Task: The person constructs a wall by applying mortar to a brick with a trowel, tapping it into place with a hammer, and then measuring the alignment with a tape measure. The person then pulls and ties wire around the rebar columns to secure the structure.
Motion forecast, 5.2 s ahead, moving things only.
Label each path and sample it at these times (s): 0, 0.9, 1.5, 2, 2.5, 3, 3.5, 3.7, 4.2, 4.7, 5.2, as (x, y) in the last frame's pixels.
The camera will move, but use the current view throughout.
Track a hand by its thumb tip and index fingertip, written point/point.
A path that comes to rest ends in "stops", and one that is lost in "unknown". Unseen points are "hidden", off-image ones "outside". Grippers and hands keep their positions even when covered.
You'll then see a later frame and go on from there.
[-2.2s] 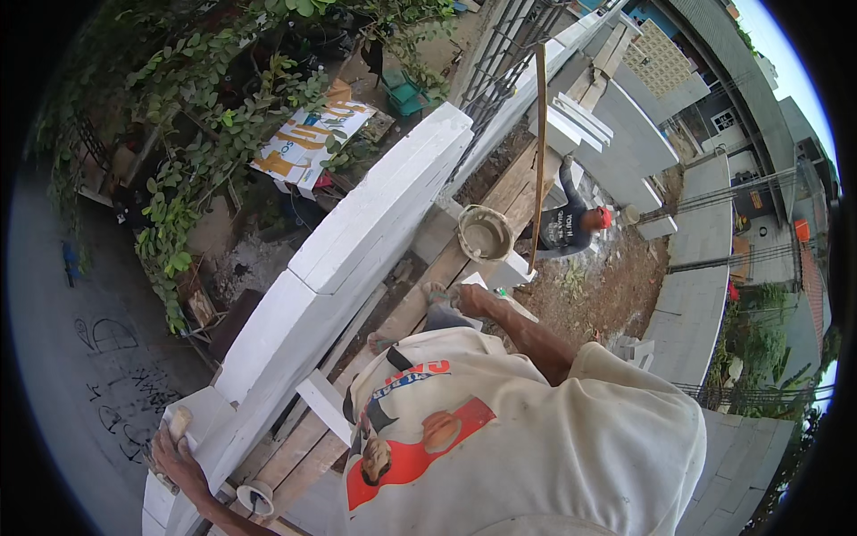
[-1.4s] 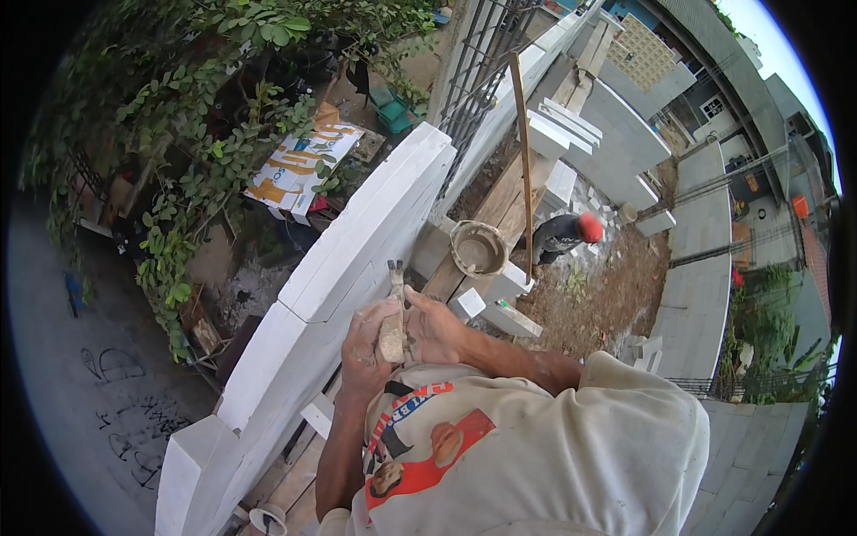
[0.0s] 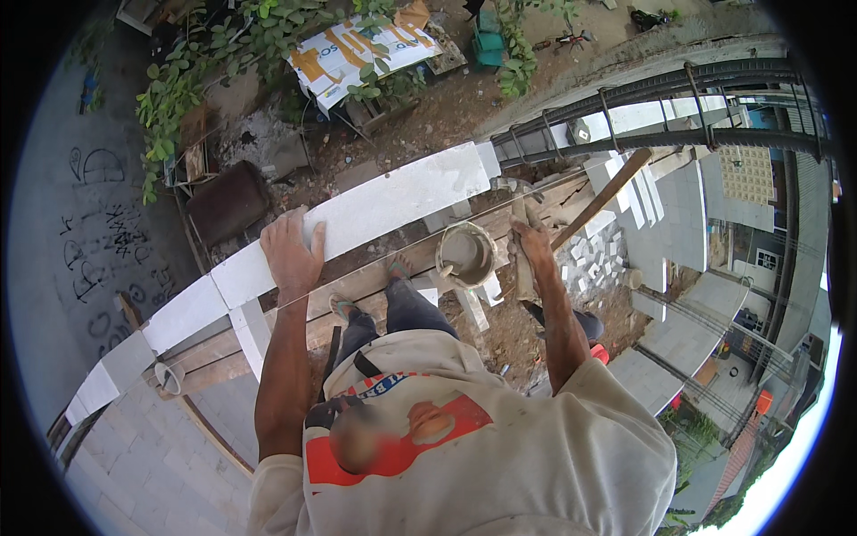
claw hammer with wooden handle: (522, 241) (512, 218) (520, 237) (432, 241) (448, 227) (412, 223) (415, 187) (438, 183) (451, 180) (465, 165) (465, 165)
left hand: (321, 226)/(303, 210) (325, 229)/(304, 214) (327, 228)/(308, 210) (307, 242)/(291, 218) (309, 241)/(292, 217) (302, 242)/(288, 219) (298, 244)/(284, 218) (298, 242)/(284, 218) (301, 248)/(286, 221) (340, 349)/(341, 342) (350, 320)/(341, 316)
right hand: (513, 217)/(511, 213) (506, 212)/(506, 204) (506, 235)/(524, 207) (434, 270)/(441, 251) (450, 250)/(453, 237) (433, 242)/(404, 219) (446, 192)/(413, 181) (476, 187)/(445, 172) (493, 185)/(479, 165) (407, 360)/(410, 366) (437, 275)/(448, 280)

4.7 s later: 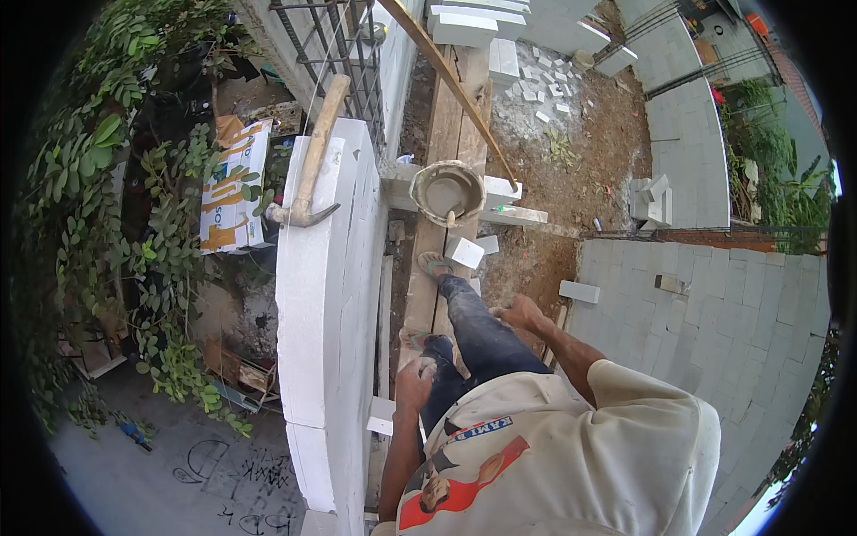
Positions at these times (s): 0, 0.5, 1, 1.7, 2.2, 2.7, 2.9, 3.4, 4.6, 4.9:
mortar trowel: (451, 213) (451, 213) (463, 209) (453, 211) (456, 214) (385, 321) (331, 298) (371, 402) (367, 468) (334, 450)
left hand: (432, 364)/(428, 359) (433, 334)/(425, 340) (454, 362)/(444, 360) (459, 389)/(434, 386) (446, 397)/(431, 392) (406, 432)/(393, 426) (400, 460)/(390, 454) (405, 465)/(405, 464) (406, 453)/(401, 448) (407, 458)/(401, 454)
right hand: (495, 311)/(504, 312) (452, 231)/(465, 224) (464, 220)/(466, 218) (461, 227)/(461, 223) (469, 233)/(470, 231) (411, 350)/(404, 350) (356, 339)/(359, 322) (406, 408)/(396, 399) (393, 473)/(393, 455) (371, 458)/(360, 447)

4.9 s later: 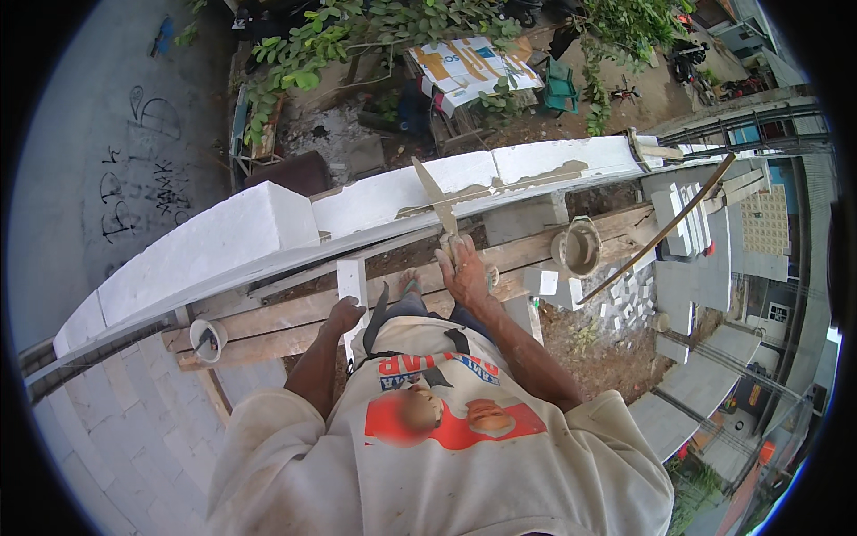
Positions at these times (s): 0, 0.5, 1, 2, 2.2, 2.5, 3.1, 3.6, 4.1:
mortar trowel: (442, 210) (498, 279) (551, 311) (569, 259) (581, 260) (586, 256) (452, 203) (382, 262) (388, 251)
left hand: (364, 311)/(357, 303) (382, 310)/(376, 306) (434, 305)/(420, 314) (485, 332)/(464, 329) (489, 332)/(472, 333) (471, 322)/(459, 321) (383, 323)/(370, 316) (372, 344)/(364, 335) (379, 320)/(371, 315)
right hand: (441, 257)/(448, 240) (502, 316)/(510, 309) (541, 325)/(540, 328) (566, 268)/(565, 269) (580, 274)/(578, 274) (584, 272)/(581, 272) (451, 256)/(459, 247) (414, 300)/(414, 283) (418, 286)/(420, 272)

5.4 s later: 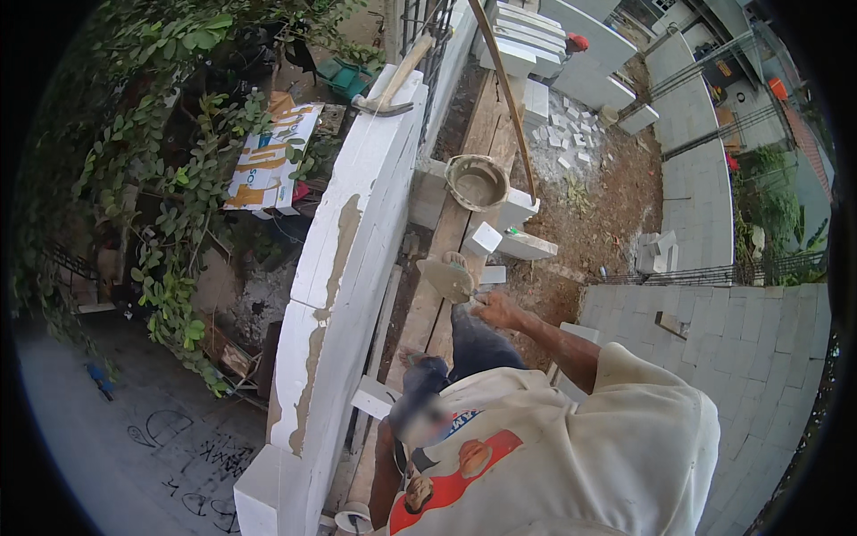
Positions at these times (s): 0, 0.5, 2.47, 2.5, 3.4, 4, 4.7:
mortar trowel: (453, 283) (493, 200) (304, 337) (304, 333) (436, 195) (497, 193) (477, 201)
left hand: (396, 415)/(401, 415) (454, 377)/(444, 390) (412, 398)/(408, 401) (412, 399)/(408, 402) (402, 397)/(397, 399) (458, 376)/(447, 381) (471, 365)/(461, 380)
right hand: (468, 313)/(472, 312) (498, 211)/(501, 216) (358, 327)/(346, 317) (359, 325)/(348, 314) (463, 223)/(467, 218) (501, 203)/(503, 207) (488, 209)/(490, 210)

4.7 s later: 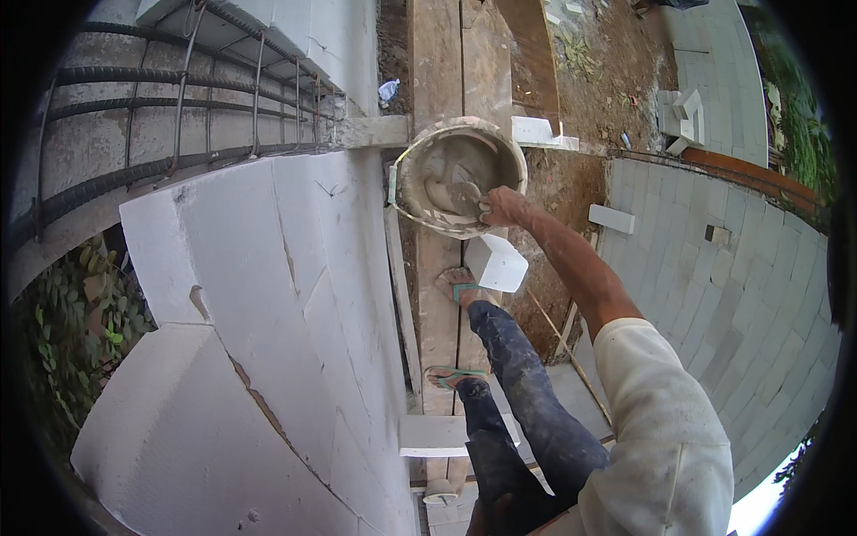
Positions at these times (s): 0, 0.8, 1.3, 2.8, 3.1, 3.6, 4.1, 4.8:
mortar trowel: (465, 200) outside outside (475, 376) (523, 214) (489, 221) hidden hidden
left hand: (507, 483)/(501, 480) (472, 507)/(463, 495) (503, 491)/(499, 485) (469, 507)/(470, 500) (479, 492)/(470, 481) (511, 479)/(499, 472) (498, 456)/(496, 458) (479, 467)/(487, 458)
right hand: (491, 215)/(493, 209) outside outside (508, 410)/(505, 394) (524, 247)/(530, 244) (515, 226)/(520, 228) (442, 412)/(435, 404) (447, 439)/(454, 451)

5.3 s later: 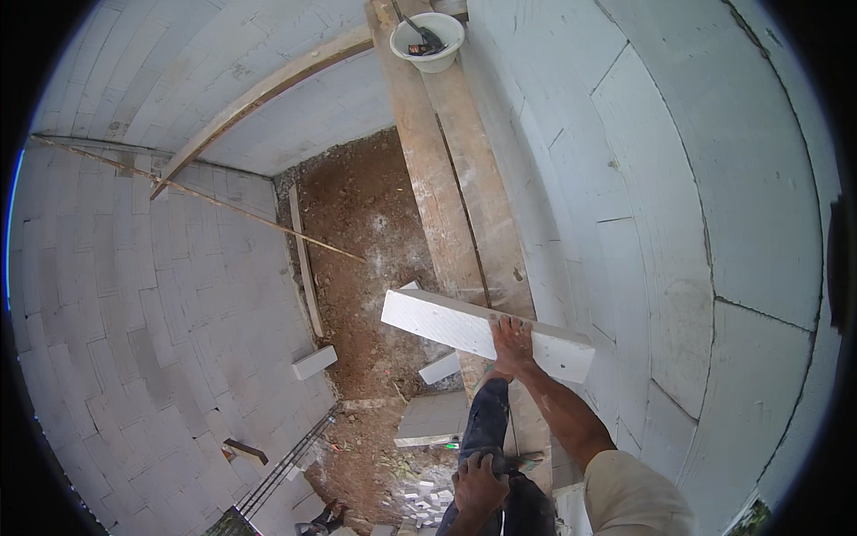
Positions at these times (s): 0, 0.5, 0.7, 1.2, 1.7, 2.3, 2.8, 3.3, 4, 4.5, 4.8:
long white concrete block: (486, 334) (553, 479) outside outside hidden hidden hidden (726, 531) outside outside outside
left hand: (506, 476)/(489, 455) (522, 509)/(522, 475) outside outside unknown
right hand: (499, 360)/(495, 322) (554, 532)/(590, 498) outside outside unknown

